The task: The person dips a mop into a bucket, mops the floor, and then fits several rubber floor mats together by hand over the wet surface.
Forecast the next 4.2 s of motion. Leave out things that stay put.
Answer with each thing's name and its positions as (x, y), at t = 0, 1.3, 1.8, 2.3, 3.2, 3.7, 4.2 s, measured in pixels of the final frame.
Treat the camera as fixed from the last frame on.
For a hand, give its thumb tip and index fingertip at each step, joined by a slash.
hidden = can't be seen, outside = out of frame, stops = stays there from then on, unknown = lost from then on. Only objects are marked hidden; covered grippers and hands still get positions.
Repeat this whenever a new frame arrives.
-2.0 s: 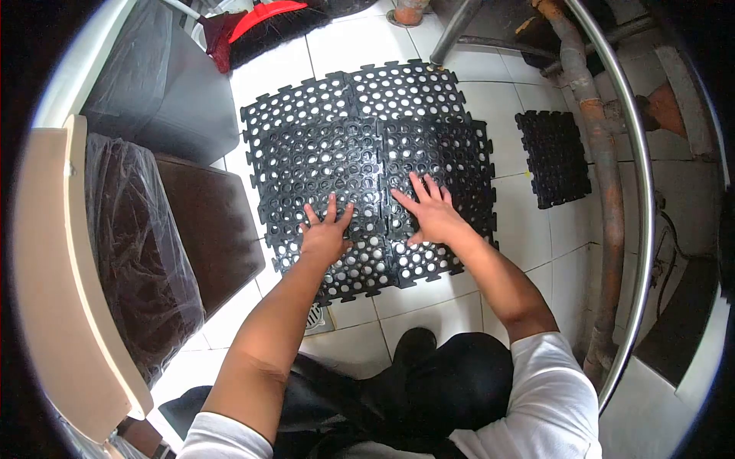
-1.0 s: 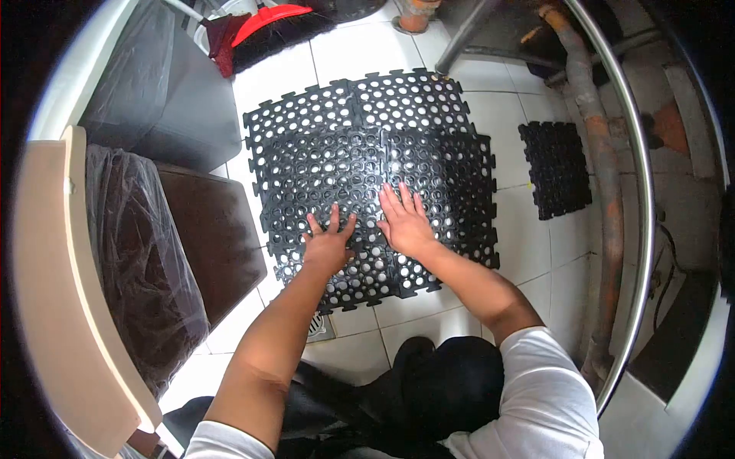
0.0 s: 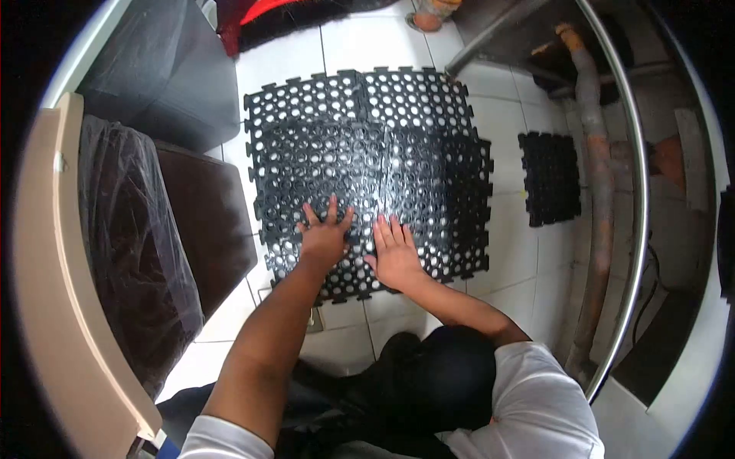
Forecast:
black perforated rubber mat tile: (550, 178) (550, 178) (553, 178) (551, 196) (449, 299) (385, 325) (342, 351)
left hand: (346, 248)/(351, 211) (330, 237)/(331, 232) (302, 264)/(303, 257) (354, 274)/(356, 264) (408, 285)/(393, 274) (334, 326)/(324, 320) (297, 346)/(287, 343)
right hand: (367, 258)/(378, 225) (528, 206)/(533, 210) (548, 207)/(538, 203) (543, 245)/(539, 242) (486, 309)/(489, 305) (430, 316)/(443, 314) (381, 336)/(395, 333)

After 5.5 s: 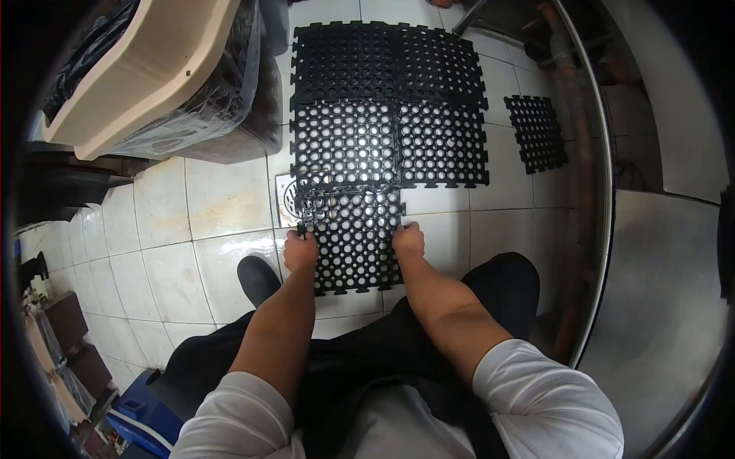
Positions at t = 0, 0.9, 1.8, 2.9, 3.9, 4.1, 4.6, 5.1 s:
black perforated rubber mat tile: (536, 133) (536, 133) (536, 133) (536, 133) (533, 144) (525, 170) (448, 234) (439, 243)
left hand: (308, 230)/(296, 233) (308, 228)/(296, 232) (344, 209)/(322, 183) (415, 210)/(398, 170) (417, 214)/(397, 170) (416, 215)/(397, 171) (397, 187)/(397, 177) (404, 202)/(398, 190)
right hand: (398, 224)/(407, 225) (394, 224)/(407, 223) (374, 214)/(387, 183) (511, 170)/(514, 169) (522, 176)/(532, 173) (512, 208)/(521, 206) (404, 274)/(415, 271) (435, 275)/(433, 280)

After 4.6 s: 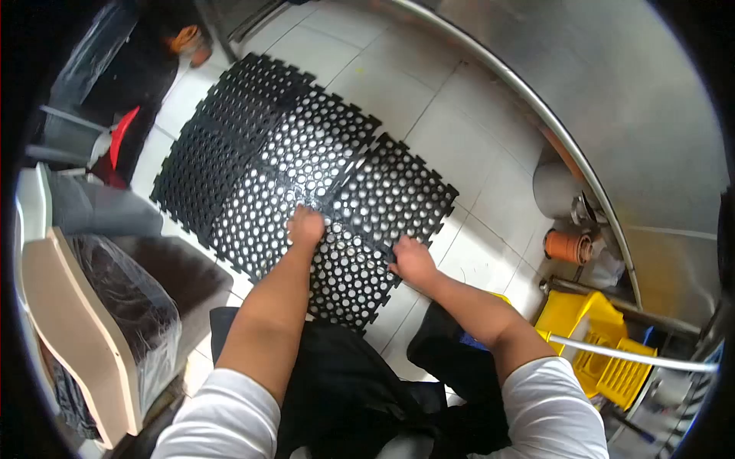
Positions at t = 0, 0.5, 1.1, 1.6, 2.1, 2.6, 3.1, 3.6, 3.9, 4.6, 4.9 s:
left hand: (318, 213)/(312, 205) (338, 213)/(326, 209) (335, 214)/(324, 198) (342, 230)/(331, 196) (341, 229)/(326, 194) (337, 233)/(326, 195) (334, 240)/(331, 207) (333, 232)/(316, 199) (330, 236)/(316, 203) (335, 238)/(327, 203) (340, 228)/(330, 199)
right hand: (393, 261)/(399, 249) (422, 230)/(426, 233) (412, 223)/(427, 214) (381, 243)/(387, 214) (386, 239)/(379, 213) (385, 239)/(380, 211) (380, 237)/(378, 208) (380, 231)/(378, 206) (367, 229)/(379, 207) (367, 231)/(376, 212) (375, 224)/(388, 204)

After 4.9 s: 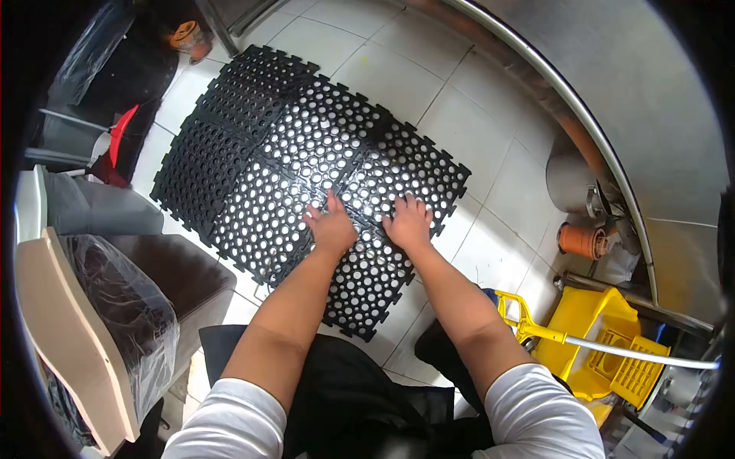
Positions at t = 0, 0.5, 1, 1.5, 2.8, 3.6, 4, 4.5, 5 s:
left hand: (348, 222)/(337, 191) (355, 198)/(351, 170) (351, 207)/(315, 177) (348, 204)/(312, 176) outside (182, 184)/(197, 193) (190, 234)/(208, 233) (186, 164)/(215, 168) (194, 169)/(217, 171)
right hand: (385, 217)/(399, 196) (410, 245)/(415, 220) (367, 162)/(377, 136) (373, 138)/(389, 117) outside unknown

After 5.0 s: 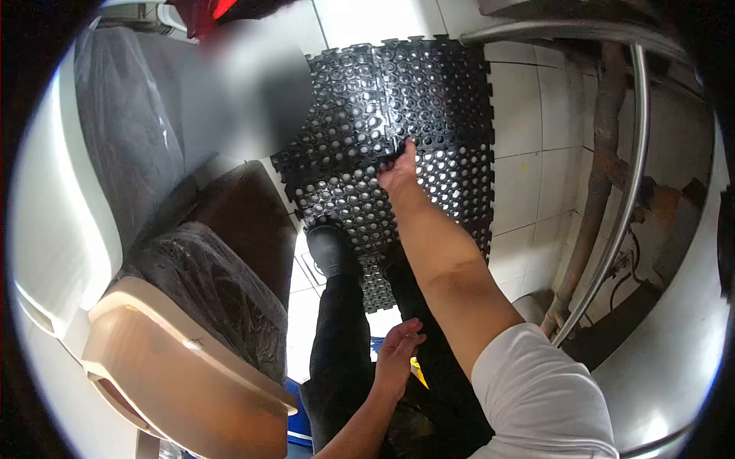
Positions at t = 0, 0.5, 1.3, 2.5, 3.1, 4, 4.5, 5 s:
two-tile black rubber mat: (388, 106) (384, 100) (373, 95) (430, 364) (420, 382) (362, 370) (325, 390) (330, 389)
blue mop with yellow clamp and metal handle: (476, 445) (476, 445) (476, 445) (476, 445) (476, 445) outside outside outside
left hand: (413, 330)/(416, 321) (416, 327)/(419, 316) (333, 151)/(345, 150) (448, 386)/(443, 375) (461, 416)/(455, 408) outside outside outside
right hand: (413, 132)/(392, 142) (409, 129)/(388, 139) (389, 130)/(382, 134) (454, 420)/(445, 416) (426, 423)/(426, 418) (363, 415)/(363, 411) (327, 430)/(328, 429) (333, 428)/(334, 428)

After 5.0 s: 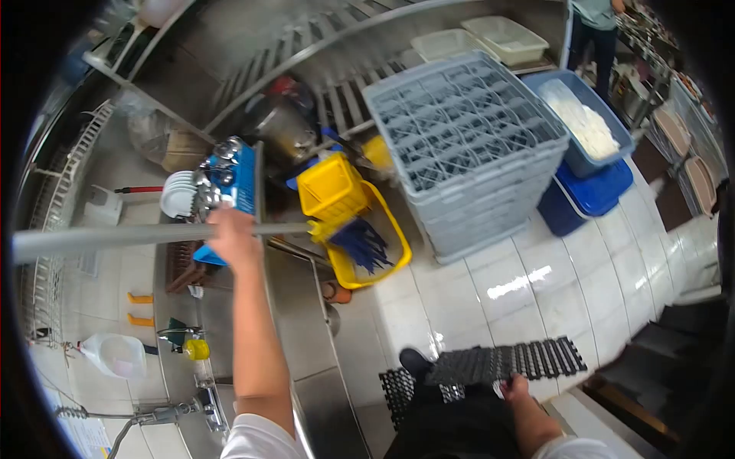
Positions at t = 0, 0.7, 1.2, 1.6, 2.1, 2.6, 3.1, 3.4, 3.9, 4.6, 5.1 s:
two-tile black rubber mat: (505, 363) (466, 362) (467, 354) (435, 335) stops
blue mop with yellow clamp and metal handle: (301, 228) (344, 227) (344, 227) (344, 227) hidden hidden hidden hidden hidden hidden hidden
left hand: (226, 203)/(232, 211) (274, 183)/(276, 191) (404, 369)/(408, 374) (380, 365)/(384, 365) (390, 370)/(389, 374) (391, 357)/(383, 357) (385, 354)/(379, 353) (385, 358)/(380, 354) (388, 361)/(381, 355) (386, 363)/(379, 356) (387, 364)/(380, 361)
right hand: (511, 370)/(510, 371) (477, 369)/(475, 369) (471, 362)/(471, 363) (446, 348)/(445, 350) (454, 356)/(455, 361) (474, 343)/(487, 340) stops

